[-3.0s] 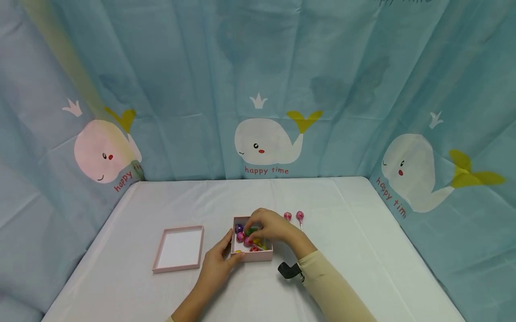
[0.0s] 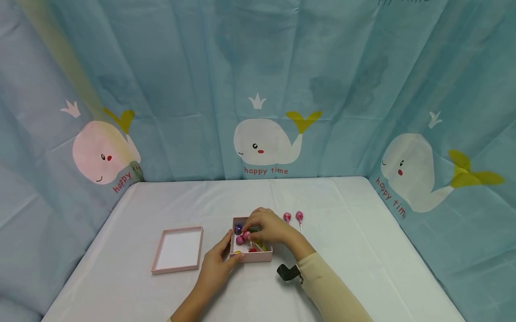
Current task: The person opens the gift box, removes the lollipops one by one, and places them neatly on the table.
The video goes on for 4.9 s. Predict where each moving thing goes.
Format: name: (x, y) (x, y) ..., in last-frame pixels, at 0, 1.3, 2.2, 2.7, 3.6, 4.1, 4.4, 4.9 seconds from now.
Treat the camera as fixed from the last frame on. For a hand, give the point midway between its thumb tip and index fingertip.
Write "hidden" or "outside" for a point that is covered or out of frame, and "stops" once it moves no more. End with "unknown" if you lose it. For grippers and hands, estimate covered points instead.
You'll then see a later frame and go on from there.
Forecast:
pink lollipop: (246, 236) (277, 212) (311, 205) (313, 209) (312, 215) stops
right hand: (239, 237) (271, 212) (306, 204) (310, 209) (308, 214) (309, 214) (309, 212) (308, 203)

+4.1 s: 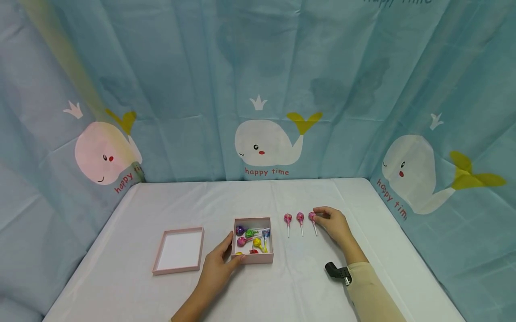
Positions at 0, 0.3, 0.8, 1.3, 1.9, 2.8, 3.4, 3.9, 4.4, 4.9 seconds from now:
right hand: (310, 215) (310, 214) (309, 204) (290, 201) (257, 210) (238, 232) (233, 241) stops

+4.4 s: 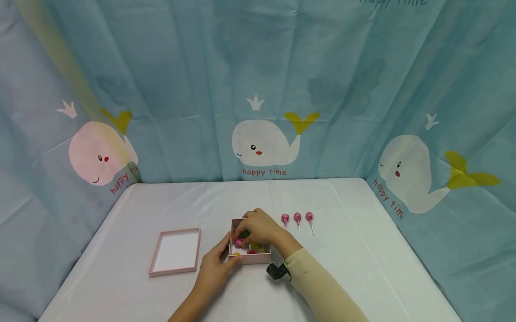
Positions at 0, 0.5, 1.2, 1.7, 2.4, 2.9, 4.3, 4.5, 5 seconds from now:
pink lollipop: (239, 242) (239, 241) (240, 232) (249, 221) (277, 209) (297, 206) (321, 213) stops
right hand: (230, 244) (230, 243) (230, 234) (240, 223) (270, 210) (291, 206) (316, 212) stops

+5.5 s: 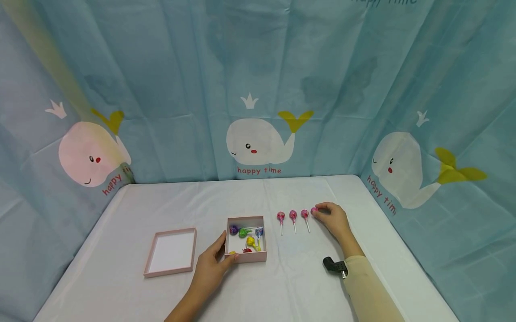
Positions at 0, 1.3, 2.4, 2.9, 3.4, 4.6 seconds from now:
right hand: (311, 210) (312, 211) (313, 205) (299, 196) (278, 200) (247, 231)

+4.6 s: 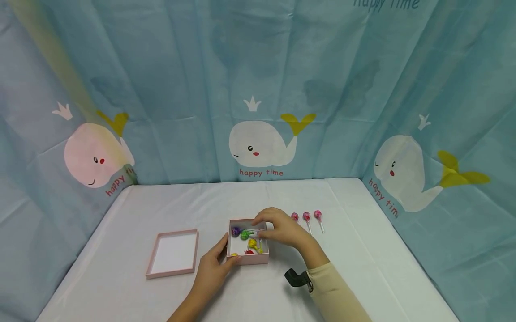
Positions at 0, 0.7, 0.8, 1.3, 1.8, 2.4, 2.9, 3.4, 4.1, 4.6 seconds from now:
yellow lollipop: (252, 242) (252, 242) (252, 242) (252, 243) (252, 243) (250, 238) (254, 225) (274, 212) (320, 207) (328, 207)
right hand: (249, 232) (245, 241) (245, 242) (244, 245) (245, 246) (244, 240) (247, 227) (268, 214) (315, 208) (324, 207)

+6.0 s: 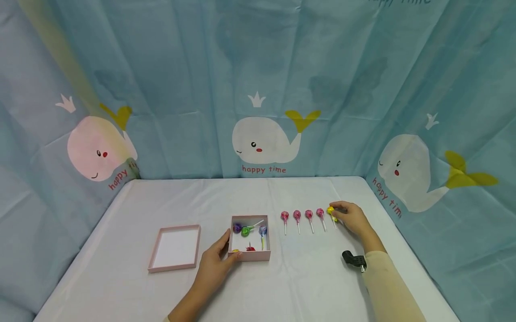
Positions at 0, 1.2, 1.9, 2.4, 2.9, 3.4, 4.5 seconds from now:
right hand: (327, 210) (327, 210) (327, 207) (318, 198) (292, 195) (267, 203) (241, 226)

